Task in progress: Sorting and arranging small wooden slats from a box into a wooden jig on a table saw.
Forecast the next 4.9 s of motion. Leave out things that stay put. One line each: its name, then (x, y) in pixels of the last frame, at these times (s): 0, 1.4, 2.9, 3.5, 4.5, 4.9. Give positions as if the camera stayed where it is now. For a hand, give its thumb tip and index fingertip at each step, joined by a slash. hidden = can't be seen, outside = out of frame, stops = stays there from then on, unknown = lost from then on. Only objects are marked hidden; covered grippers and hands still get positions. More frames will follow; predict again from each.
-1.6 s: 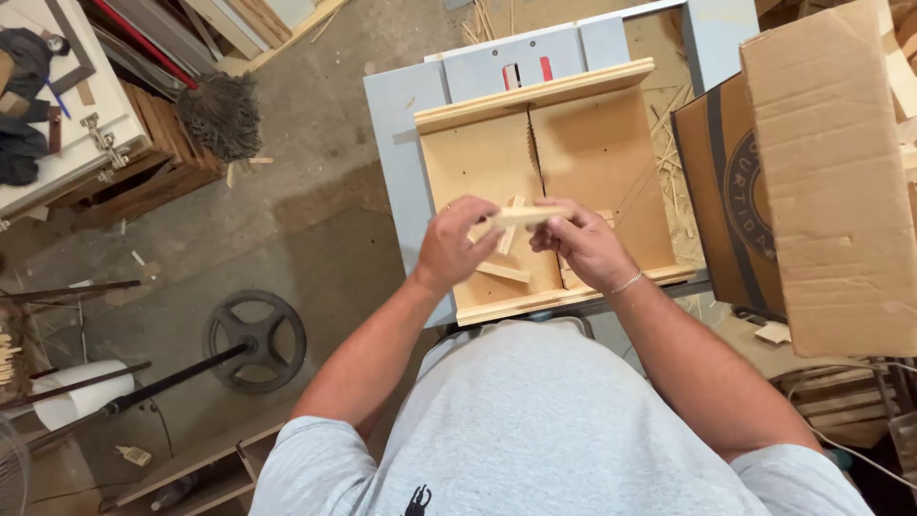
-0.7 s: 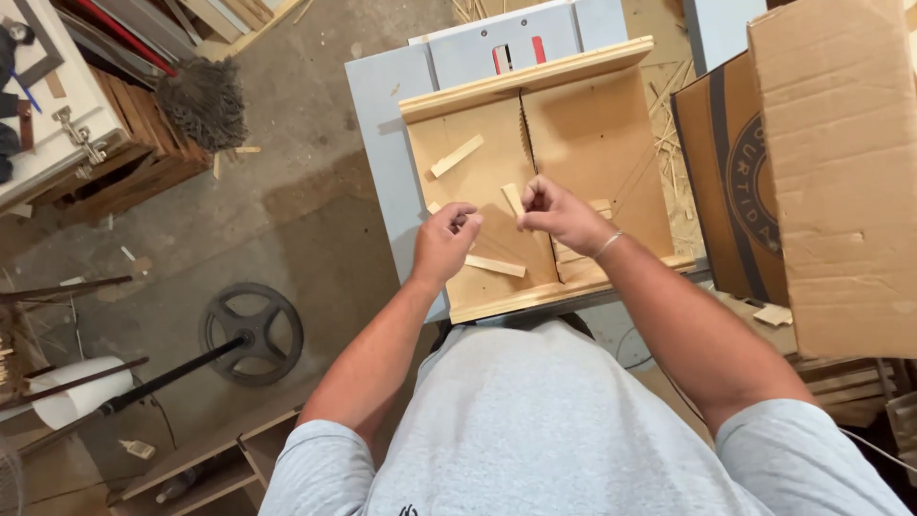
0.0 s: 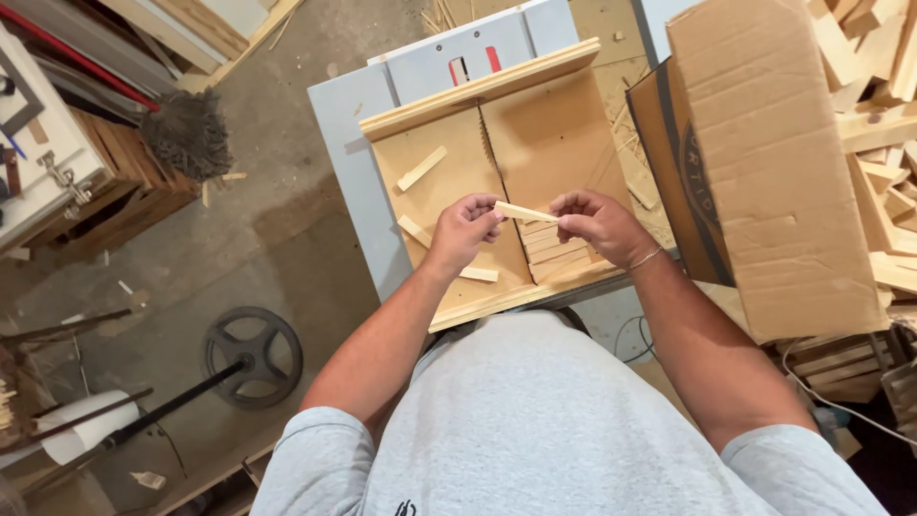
short pale wooden slat with reddish streak: (479, 274) (480, 267) (532, 184) (543, 185) (532, 191) (538, 192)
left hand: (499, 214)/(498, 200) (469, 282)/(465, 268) (484, 229)/(477, 220) (516, 189)/(510, 187) (497, 231)/(500, 219) (406, 240)/(406, 227)
right hand: (558, 221)/(552, 205) (542, 242)/(539, 235) (558, 179)/(554, 169) (562, 174)/(561, 167) (552, 187)/(548, 184) (561, 194)/(561, 179)

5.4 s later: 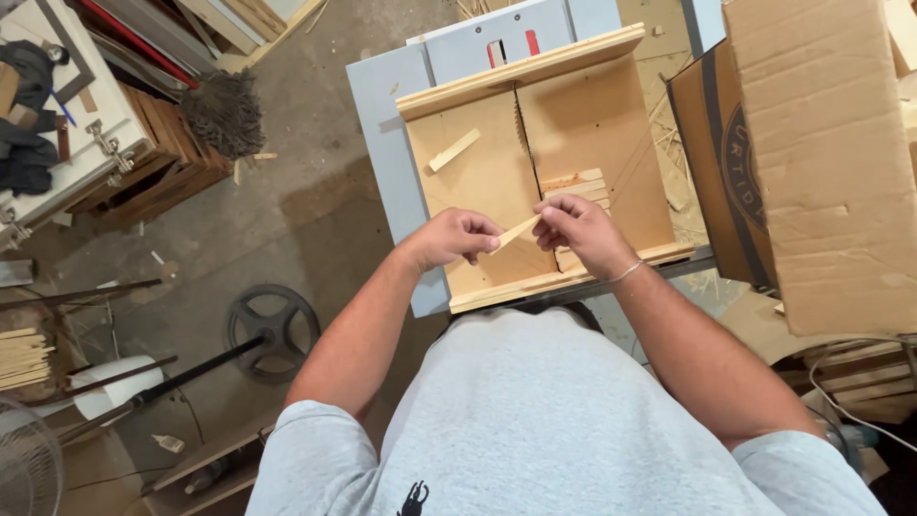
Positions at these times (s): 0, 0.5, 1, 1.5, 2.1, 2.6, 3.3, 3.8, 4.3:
short pale wooden slat: (575, 189) (575, 189) (575, 189) (578, 188) (549, 201) (507, 211) (509, 222) stops
short pale wooden slat with reddish streak: (572, 179) (572, 179) (572, 179) (584, 173) (554, 188) (510, 198) (510, 213) stops
short pale wooden slat: (516, 231) (543, 191) (562, 166) (578, 165) (550, 177) (508, 187) (509, 201) stops
row of pale wooden slats: (576, 238) (576, 238) (576, 238) (579, 233) (541, 241) (502, 251) (514, 256) stops
left hand: (497, 244)/(503, 235) (512, 202)/(513, 183) (534, 163)/(536, 159) (560, 178)/(556, 168) (538, 193)/(534, 174) (505, 197)/(494, 186) (490, 200)/(487, 179) stops
right hand: (546, 213)/(536, 208) (576, 179)/(577, 191) (589, 157)/(594, 151) (620, 187)/(617, 183) (569, 237)/(570, 219) (525, 255)/(523, 236) (699, 324)/(692, 305) outside outside

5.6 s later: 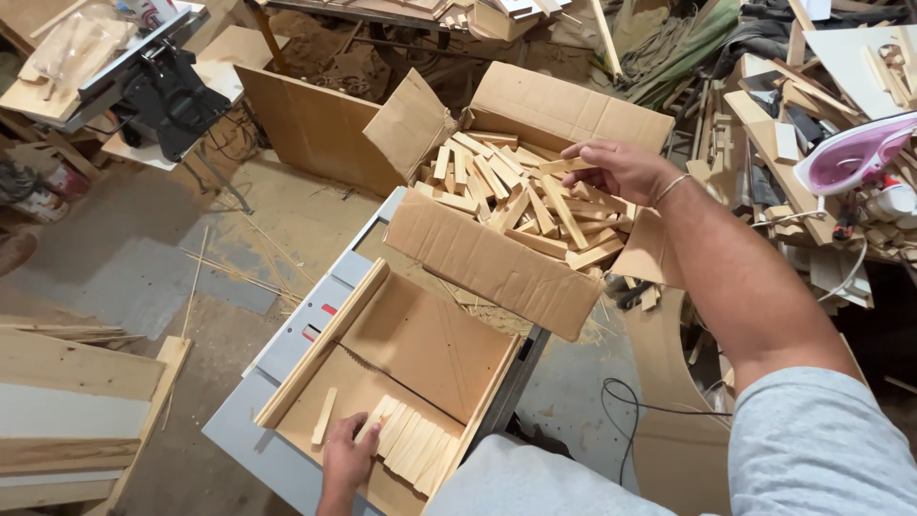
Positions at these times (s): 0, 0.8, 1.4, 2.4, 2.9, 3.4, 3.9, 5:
thin wooden slat: (565, 166) (547, 185) (502, 253) (396, 396) (370, 398) (375, 402) (319, 389) (308, 394)
tapered pale wooden slat: hidden hidden (518, 231) (414, 342) (481, 335) (512, 348) (520, 349) (448, 382)
left hand: (375, 424)/(365, 416) (405, 356)/(404, 355) (473, 361)/(451, 336) (383, 430)/(383, 417) (356, 424)/(355, 416) (358, 429)/(361, 421) (312, 418)/(305, 410) (397, 393)/(394, 390)
right hand: (582, 154)/(562, 159) (582, 179)/(551, 174) (516, 276)/(516, 277) (412, 370)/(409, 364) (471, 352)/(473, 350) (502, 367)/(506, 368) (508, 363)/(514, 369) (465, 394)/(475, 381)

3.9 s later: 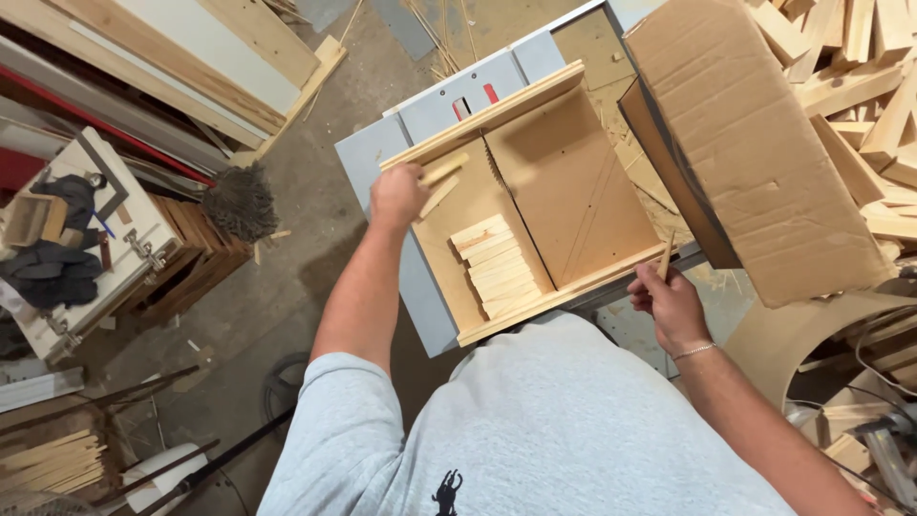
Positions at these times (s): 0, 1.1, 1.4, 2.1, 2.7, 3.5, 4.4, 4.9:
tapered pale wooden slat: (665, 261) (575, 250) (565, 231) (575, 256) (477, 213) (478, 218) stops
left hand: (426, 193)/(422, 182) (518, 227)/(517, 222) (568, 251)/(570, 259) (554, 276)/(556, 253) (459, 225)/(461, 224) (456, 228)/(462, 227) (432, 232)/(432, 236) unknown
right hand: (639, 266)/(639, 274) (582, 271)/(600, 265) (561, 284)/(572, 261) (596, 250)/(603, 258) (605, 265)/(604, 267) (607, 268)/(602, 270) outside outside

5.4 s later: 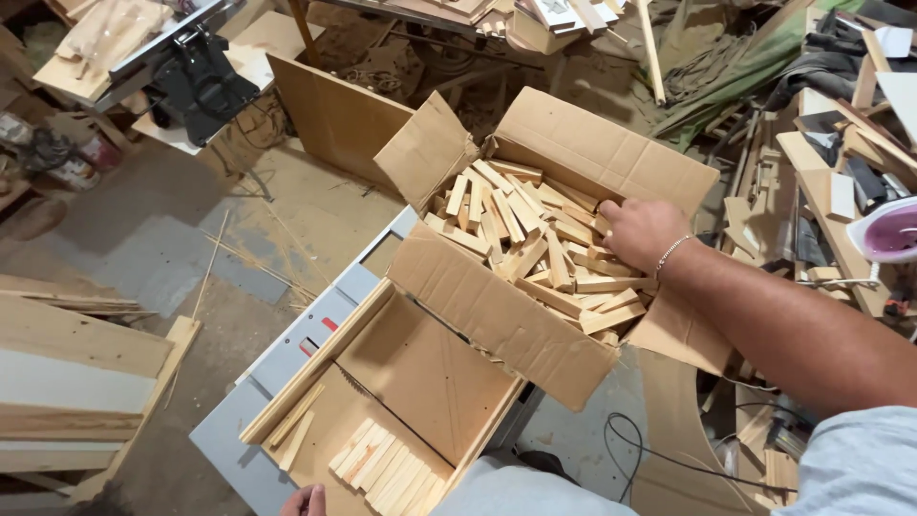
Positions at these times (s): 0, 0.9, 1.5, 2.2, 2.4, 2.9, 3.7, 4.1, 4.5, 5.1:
thick tapered wooden slat: hidden (601, 218) (363, 502) (345, 495) outside (333, 499) (355, 490) (363, 485) (298, 489) (307, 451)
tapered wooden slat: hidden (599, 201) (435, 422) (386, 453) (378, 467) (369, 464) (382, 469) (381, 472) (349, 459) (325, 423)
short pale wooden slat: hidden (590, 204) (425, 419) (372, 457) (361, 466) (357, 462) (368, 466) (367, 466) (339, 463) (313, 430)
left hand: (318, 487)/(320, 489) (320, 466)/(329, 469) (441, 430)/(448, 427) (392, 464)/(390, 454) (393, 468)/(381, 454) (383, 463)/(383, 460) (388, 465)/(399, 460) (388, 466)/(398, 463) (362, 476)/(358, 472) (330, 442)/(323, 435)
right hand: (601, 237)/(618, 224) (611, 195)/(608, 176) (443, 423)/(430, 385) (420, 434)/(414, 424) (408, 451)/(387, 437) (407, 431)/(403, 417) (407, 429)/(401, 431) (412, 424)/(404, 427) (416, 419)/(411, 404) (471, 419)/(467, 420)

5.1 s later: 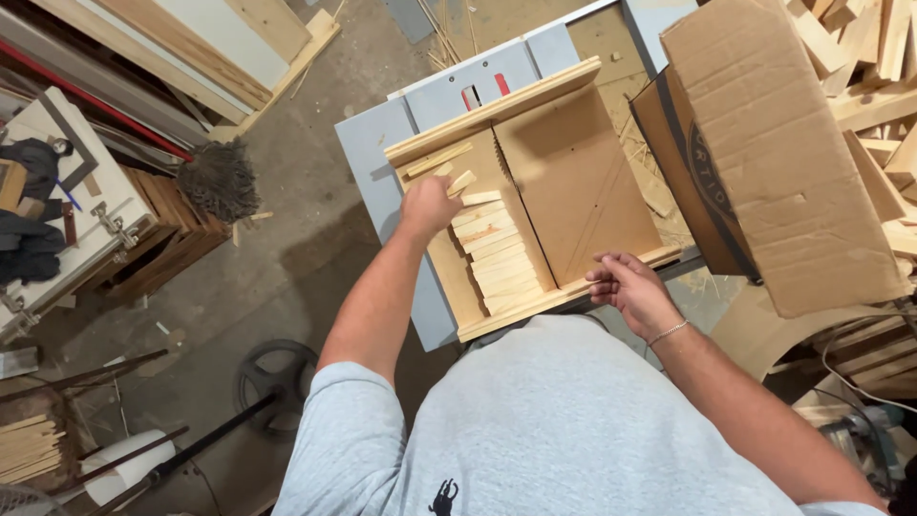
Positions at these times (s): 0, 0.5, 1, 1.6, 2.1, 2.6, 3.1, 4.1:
tapered wooden slat: (461, 183) (467, 191) (464, 186) (476, 190) (518, 234) (514, 235) (509, 215) (586, 244)
short pale wooden slat: (449, 183) (462, 186) (461, 180) (465, 183) (500, 210) (482, 205) hidden hidden
left hand: (460, 203)/(454, 194) (457, 208)/(461, 203) (453, 203)/(459, 198) (472, 184)/(486, 188) (520, 213)/(523, 226) (502, 209)/(507, 219) (518, 252)/(521, 242) (459, 187)/(457, 186)
right hand: (606, 258)/(598, 257) (596, 256)/(588, 254) (597, 257)/(588, 257) (592, 246)/(584, 246) (547, 216)/(537, 212) (542, 211)/(538, 208) (510, 223)/(507, 210) (587, 259)/(590, 240)

